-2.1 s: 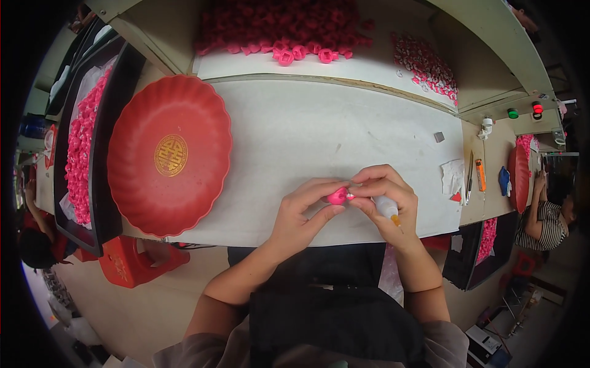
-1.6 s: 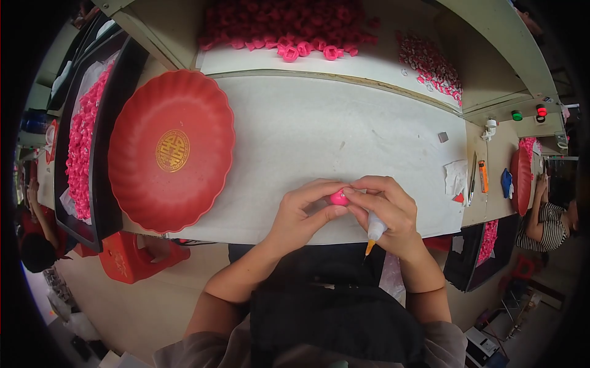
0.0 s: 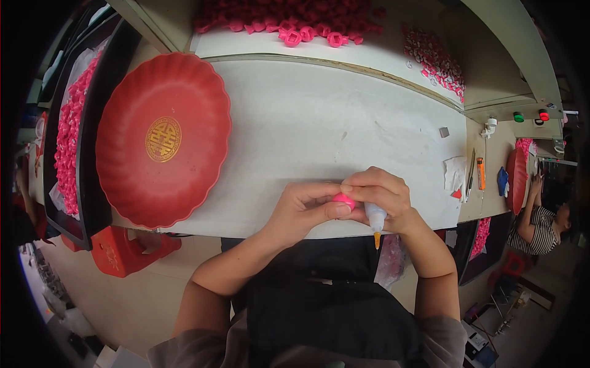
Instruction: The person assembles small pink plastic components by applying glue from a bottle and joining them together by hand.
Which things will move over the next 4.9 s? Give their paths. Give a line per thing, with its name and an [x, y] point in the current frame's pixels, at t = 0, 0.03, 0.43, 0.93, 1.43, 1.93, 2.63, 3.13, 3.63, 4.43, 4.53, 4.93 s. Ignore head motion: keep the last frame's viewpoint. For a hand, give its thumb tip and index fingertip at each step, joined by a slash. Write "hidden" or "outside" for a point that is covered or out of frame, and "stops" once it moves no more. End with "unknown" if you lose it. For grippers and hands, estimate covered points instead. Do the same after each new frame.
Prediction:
glue bottle with orange nozzle: [375, 216] [375, 217] [373, 221] [373, 220] [373, 224] [376, 220] [390, 207] [380, 226] [378, 225] [394, 187] [395, 186] [409, 180]
pink plastic toy head: [344, 201] [344, 202] [343, 205] [343, 203] [344, 207] [343, 202] [337, 200] [341, 205] [345, 206] [170, 189] stops
left hand: [345, 209]/[356, 196] [345, 209]/[356, 196] [345, 212]/[356, 198] [346, 212]/[357, 195] [346, 216]/[355, 202] [349, 214]/[353, 196] [344, 217]/[345, 189] [345, 218]/[346, 194] [345, 218]/[350, 199] [373, 26]/[381, 15] [370, 18]/[381, 8] [386, 118]/[385, 109]
right hand: [343, 216]/[345, 193] [343, 215]/[344, 193] [341, 218]/[344, 195] [338, 217]/[343, 195] [344, 220]/[345, 199] [343, 210]/[349, 188] [357, 197]/[368, 177] [345, 218]/[357, 197] [342, 218]/[350, 197] [378, 190]/[402, 157] [380, 193]/[402, 161] [398, 190]/[409, 156]

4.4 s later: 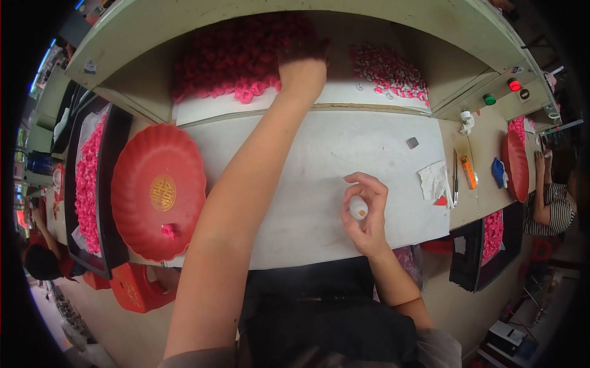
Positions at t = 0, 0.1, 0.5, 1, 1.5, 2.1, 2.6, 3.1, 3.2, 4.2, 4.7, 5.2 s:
glue bottle with orange nozzle: [358, 208] [357, 207] [367, 200] [332, 228] [389, 235] [373, 276] [356, 277] [350, 283] [351, 282] [408, 191] [370, 71] [388, 137]
pink plastic toy head: hidden hidden [319, 149] [293, 216] [295, 232] [302, 235] [303, 235] [301, 235] [302, 235] [273, 215] [287, 220] [296, 222]
left hand: [320, 59]/[324, 45] [317, 51]/[324, 37] [324, 148]/[327, 139] [294, 221]/[299, 205] [293, 232]/[305, 218] [308, 248]/[309, 223] [309, 248]/[310, 224] [305, 242]/[305, 225] [306, 243]/[306, 226] [280, 228]/[278, 207] [293, 230]/[293, 209] [300, 234]/[301, 213]
right hand: [345, 214]/[358, 179] [346, 216]/[358, 182] [358, 211]/[363, 176] [331, 238]/[333, 193] [386, 247]/[398, 220] [345, 297]/[384, 269] [330, 297]/[365, 273] [325, 299]/[356, 280] [326, 300]/[358, 280] [386, 196]/[406, 172] [364, 77]/[360, 66] [349, 140]/[354, 132]

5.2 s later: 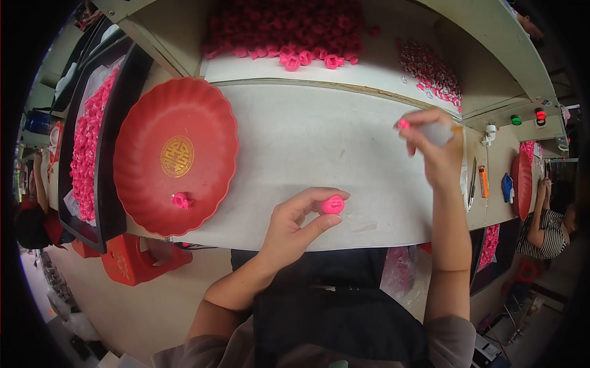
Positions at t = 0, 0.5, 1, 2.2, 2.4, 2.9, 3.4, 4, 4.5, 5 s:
glue bottle with orange nozzle: [435, 134] [388, 215] [380, 231] [375, 251] [376, 247] [366, 240] [356, 237] [354, 235] [379, 226] [372, 225]
pink plastic toy head: [333, 204] [341, 222] [342, 223] [347, 238] [348, 233] [343, 230] [337, 227] [333, 230] [349, 209] [338, 208]
small pink and white eye piece: [403, 125] [352, 219] [346, 218] hidden hidden hidden hidden hidden hidden hidden
left hand: [336, 218]/[339, 196] [345, 232]/[349, 210] [344, 235]/[351, 218] [349, 244]/[359, 233] [351, 240]/[360, 228] [343, 235]/[352, 225] [337, 231]/[345, 220] [331, 232]/[339, 224] [351, 219]/[361, 200] [343, 223]/[345, 199]
right hand: [398, 129]/[403, 123] [353, 226]/[358, 219] [349, 233]/[349, 218] [351, 246]/[347, 232] [352, 241]/[347, 228] [360, 234]/[343, 222] [354, 232]/[336, 221] [349, 237]/[334, 226] [357, 216]/[350, 201] [341, 219]/[339, 196]

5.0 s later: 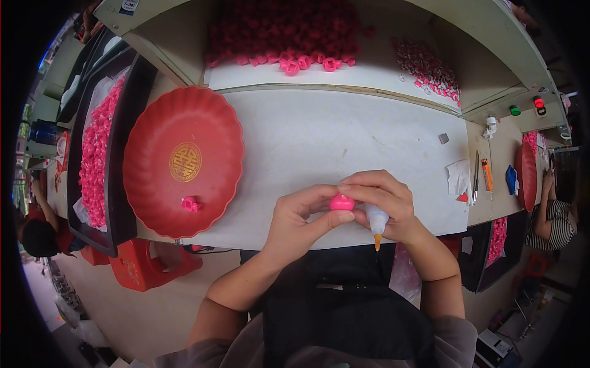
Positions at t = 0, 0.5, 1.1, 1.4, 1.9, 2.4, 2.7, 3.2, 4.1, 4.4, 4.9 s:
glue bottle with orange nozzle: [376, 219] [403, 201] [396, 202] [395, 202] [394, 203] [395, 207] [397, 203] [405, 203] [424, 247] [409, 252] [399, 254]
pink plastic toy head: [342, 203] [341, 197] [342, 197] [342, 198] [205, 171] [183, 198] stops
pink plastic toy head: hidden hidden hidden hidden hidden hidden hidden [320, 194] [339, 211] stops
small pink and white eye piece: hidden [347, 198] [347, 196] [347, 196] [211, 165] hidden hidden hidden hidden hidden hidden
left hand: [347, 217]/[349, 195] [344, 207]/[347, 185] [347, 210]/[349, 187] [348, 213]/[349, 189] [220, 182]/[211, 162] [366, 41]/[365, 31] [384, 36]/[379, 25] [330, 199]/[329, 191] [343, 226]/[345, 201] [345, 228]/[348, 203] [344, 228]/[347, 205]
right hand: [345, 214]/[342, 191] [372, 201]/[379, 179] [368, 201]/[375, 183] [368, 201]/[374, 183] [368, 203]/[374, 186] [369, 204]/[376, 188] [375, 198]/[388, 179] [395, 213]/[407, 192] [411, 270]/[438, 236] [380, 271]/[421, 246] [371, 272]/[408, 249]

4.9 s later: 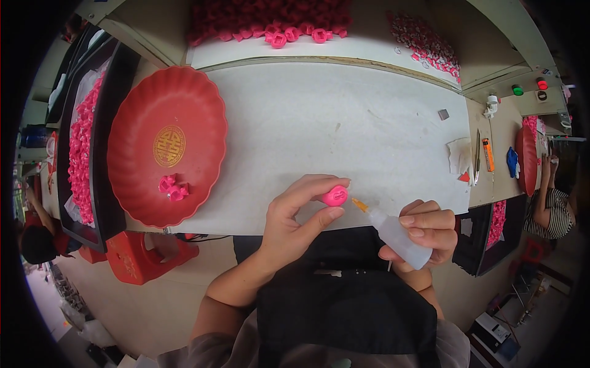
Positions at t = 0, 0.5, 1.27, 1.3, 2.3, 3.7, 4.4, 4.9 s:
glue bottle with orange nozzle: [402, 240] [402, 242] [395, 243] [396, 242] [397, 34] [395, 149] [393, 168] [385, 197]
pink plastic toy head: [336, 195] [337, 195] [335, 197] [335, 196] [312, 173] [324, 180] [321, 184] [333, 190]
small pink and white eye piece: hidden hidden hidden hidden hidden [371, 148] [354, 166] [343, 184]
left hand: [340, 211]/[343, 185] [339, 208]/[344, 185] [337, 208]/[343, 184] [336, 207]/[343, 183] [317, 185]/[317, 163] [327, 192]/[331, 168] [324, 198]/[327, 172] [337, 203]/[338, 178]
right hand: [371, 260]/[412, 235] [370, 263]/[409, 238] [364, 258]/[404, 239] [366, 258]/[404, 238] [388, 32]/[391, 26] [371, 153]/[373, 145] [358, 172]/[355, 161] [349, 192]/[347, 182]

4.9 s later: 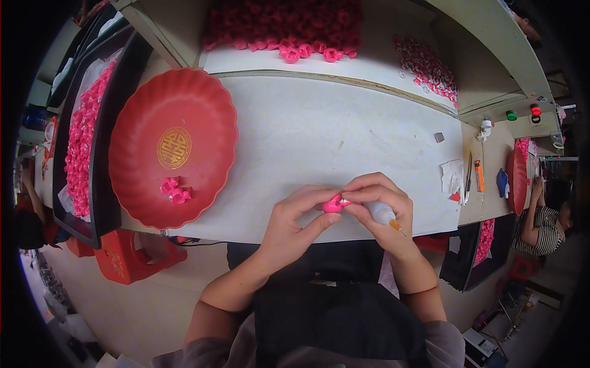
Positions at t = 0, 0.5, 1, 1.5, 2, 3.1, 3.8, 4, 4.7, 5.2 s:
glue bottle with orange nozzle: [382, 213] [370, 233] [382, 245] [377, 244] [377, 247] [379, 253] [385, 238] [378, 231] [396, 215] [390, 216]
pink plastic toy head: [333, 204] [338, 210] [351, 230] [347, 230] [347, 233] [349, 236] [354, 231] [347, 223] [275, 185] [248, 174]
small pink and white eye piece: [343, 200] hidden hidden hidden hidden hidden hidden [354, 223] [280, 188] [254, 172]
left hand: [336, 217]/[338, 193] [340, 219]/[346, 203] [352, 237]/[359, 228] [350, 235]/[356, 227] [350, 238]/[358, 228] [351, 242]/[357, 231] [354, 241]/[359, 227] [348, 235]/[352, 215] [279, 195]/[283, 177] [247, 184]/[245, 161]
right hand: [348, 207]/[348, 198] [346, 216]/[343, 200] [355, 237]/[350, 218] [351, 237]/[349, 222] [348, 239]/[349, 225] [351, 242]/[353, 230] [350, 238]/[353, 219] [347, 228]/[353, 205] [366, 213]/[373, 195] [364, 211]/[369, 195]

